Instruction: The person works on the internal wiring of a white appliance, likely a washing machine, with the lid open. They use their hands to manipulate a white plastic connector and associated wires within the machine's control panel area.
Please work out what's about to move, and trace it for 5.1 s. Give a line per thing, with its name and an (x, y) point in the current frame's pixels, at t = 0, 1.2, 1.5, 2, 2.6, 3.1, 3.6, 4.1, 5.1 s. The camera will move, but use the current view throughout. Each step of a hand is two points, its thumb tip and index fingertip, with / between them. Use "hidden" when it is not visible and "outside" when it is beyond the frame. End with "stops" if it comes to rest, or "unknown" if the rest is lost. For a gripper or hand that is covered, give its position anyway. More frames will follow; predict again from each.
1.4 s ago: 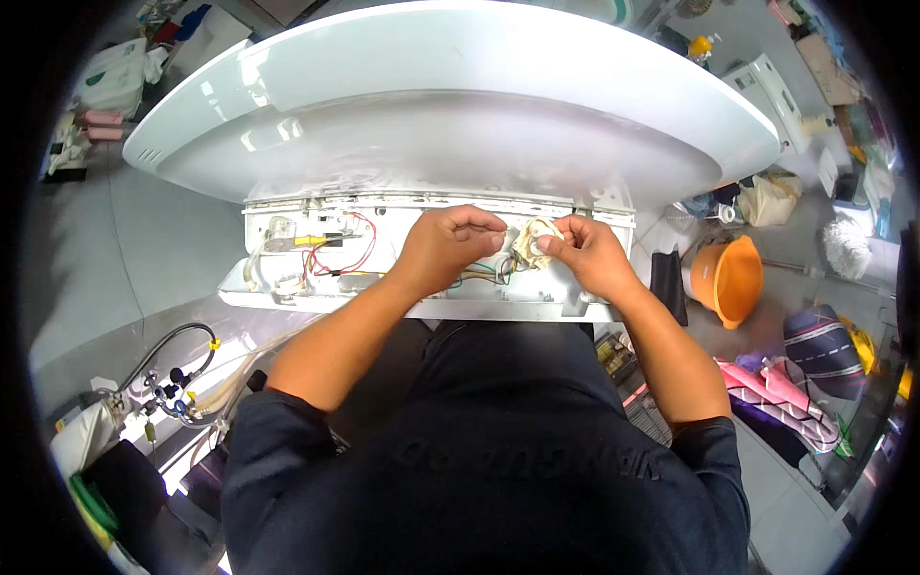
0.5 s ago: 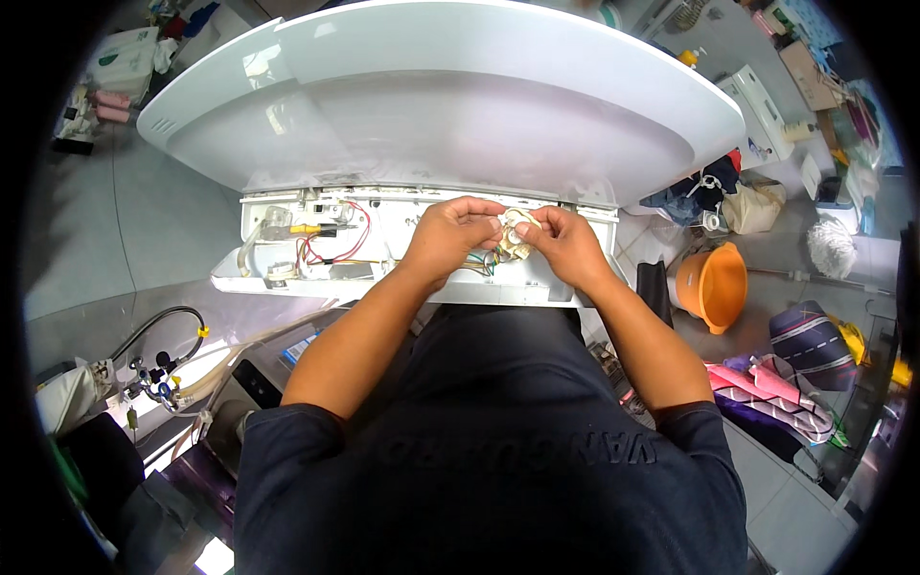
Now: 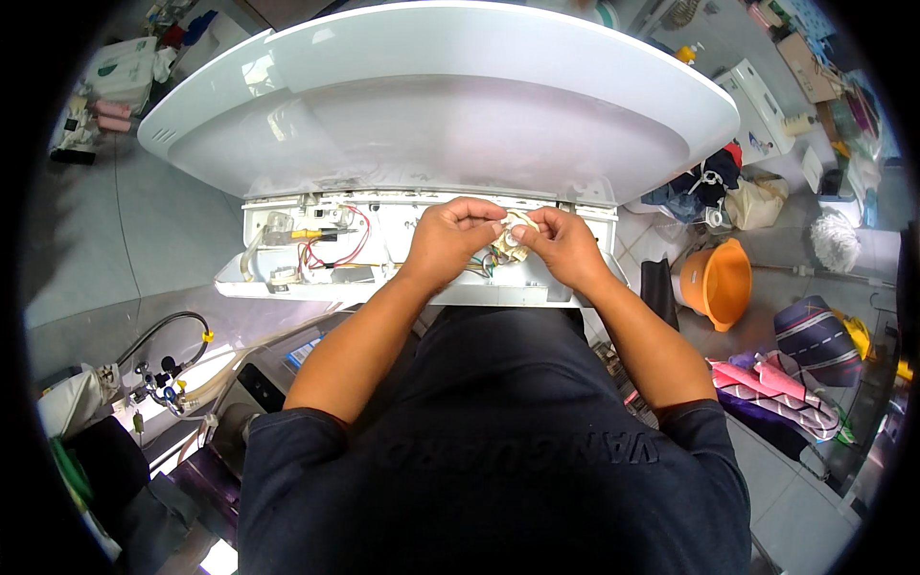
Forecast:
left hand: (498, 229)/(499, 216) (490, 226)/(491, 215) (495, 237)/(495, 228) (497, 237)/(497, 227) (493, 239)/(493, 231) (488, 242)/(488, 234) stops
right hand: (515, 231)/(518, 228) (513, 236)/(520, 229) (511, 239)/(519, 230) (508, 242)/(519, 231) stops

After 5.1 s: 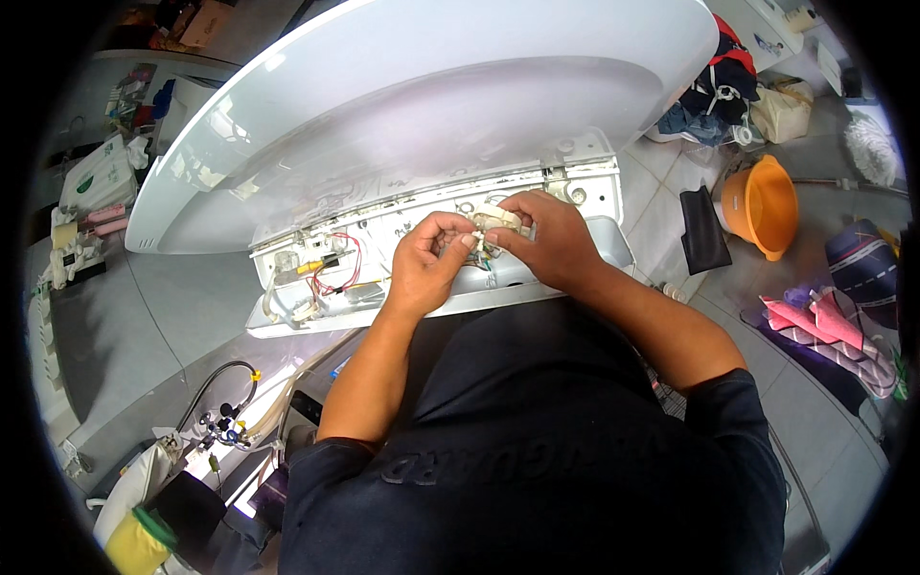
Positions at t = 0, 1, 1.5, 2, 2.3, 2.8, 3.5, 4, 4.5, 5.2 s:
cream-white plastic connector assembly with wires: (492, 230) (494, 228) (509, 222) (510, 221) (513, 220) (518, 207) (524, 204) (517, 208) stops
left hand: (471, 238)/(470, 229) (490, 231)/(493, 201) (484, 231)/(504, 201) (492, 218)/(508, 189) (495, 208)/(507, 186) (502, 196)/(512, 181) (509, 204)/(514, 179) stops
right hand: (492, 235)/(504, 213) (497, 229)/(505, 217) (510, 214)/(520, 210) (512, 205)/(523, 203) (512, 206)/(521, 201) (518, 192)/(525, 195) (524, 191)/(529, 193) (517, 192)/(526, 196) (516, 202)/(526, 196) (512, 207)/(523, 198)

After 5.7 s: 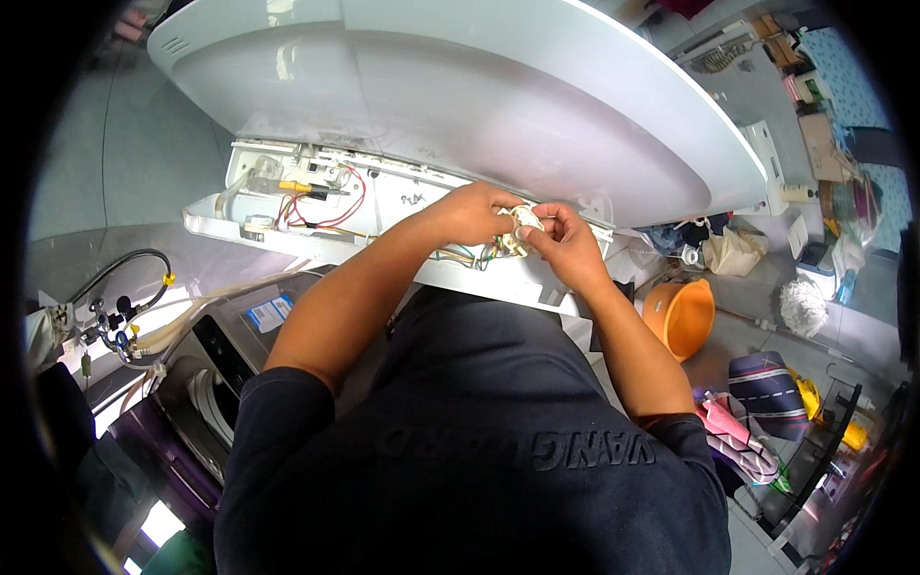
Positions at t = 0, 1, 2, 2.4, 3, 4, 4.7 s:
left hand: (513, 224)/(519, 211) (506, 219)/(514, 204) (497, 235)/(501, 227) (493, 236)/(496, 231) (489, 242)/(492, 237) (486, 245)/(488, 238) (491, 238)/(501, 229)

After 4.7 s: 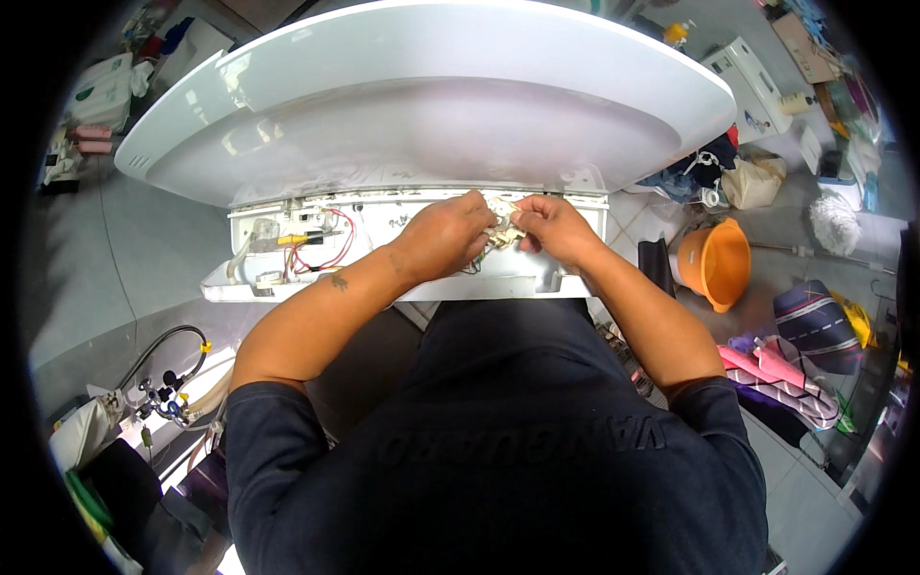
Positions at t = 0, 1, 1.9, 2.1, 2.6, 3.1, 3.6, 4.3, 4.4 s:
left hand: (482, 238)/(489, 227) (473, 254)/(479, 247) (468, 210)/(471, 208) (463, 215)/(469, 204) (473, 214)/(475, 205) (485, 220)/(484, 213) stops

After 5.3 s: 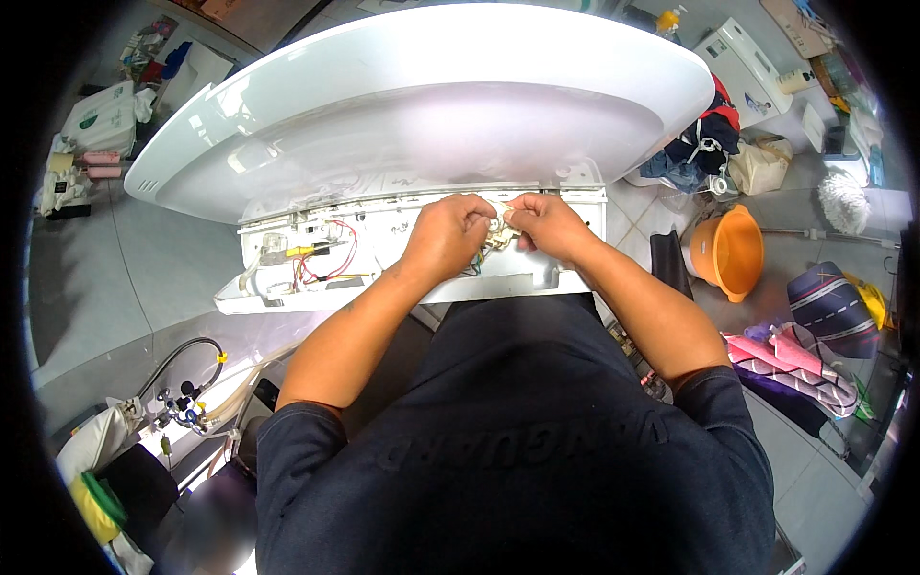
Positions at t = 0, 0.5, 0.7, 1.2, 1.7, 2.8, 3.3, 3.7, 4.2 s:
left hand: (486, 221)/(487, 212) (486, 221)/(484, 215) (488, 222)/(484, 214) (487, 223)/(470, 202) (497, 221)/(480, 218) (493, 232)/(487, 216) (494, 231)/(482, 222) (493, 228)/(482, 222) (493, 222)/(467, 203)

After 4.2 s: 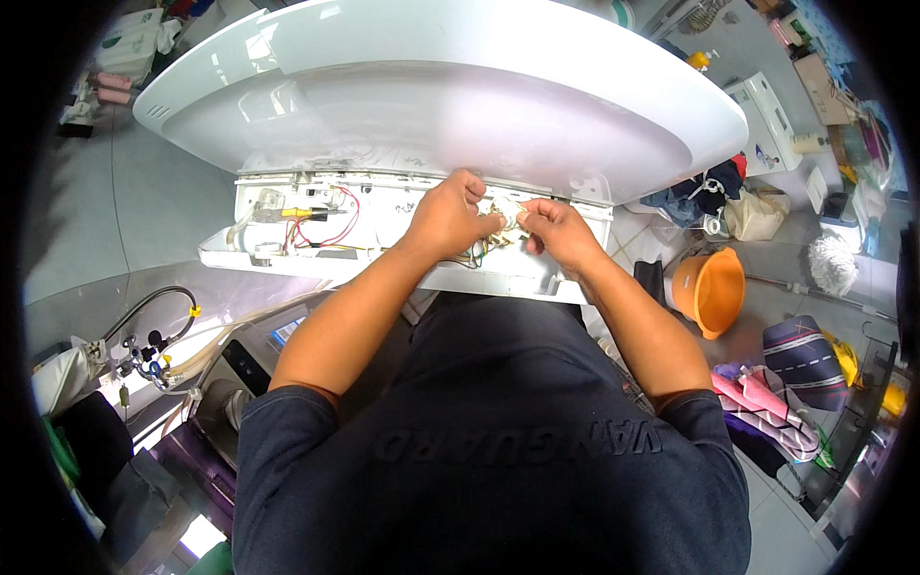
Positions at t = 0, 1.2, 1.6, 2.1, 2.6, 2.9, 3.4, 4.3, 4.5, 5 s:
left hand: (500, 219)/(476, 196) (500, 225)/(505, 199) (504, 221)/(509, 199) (501, 225)/(510, 198) (500, 227)/(506, 199) (497, 229)/(503, 204) (498, 227)/(507, 199) (483, 220)/(491, 194) (492, 232)/(505, 214) (493, 230)/(505, 212)

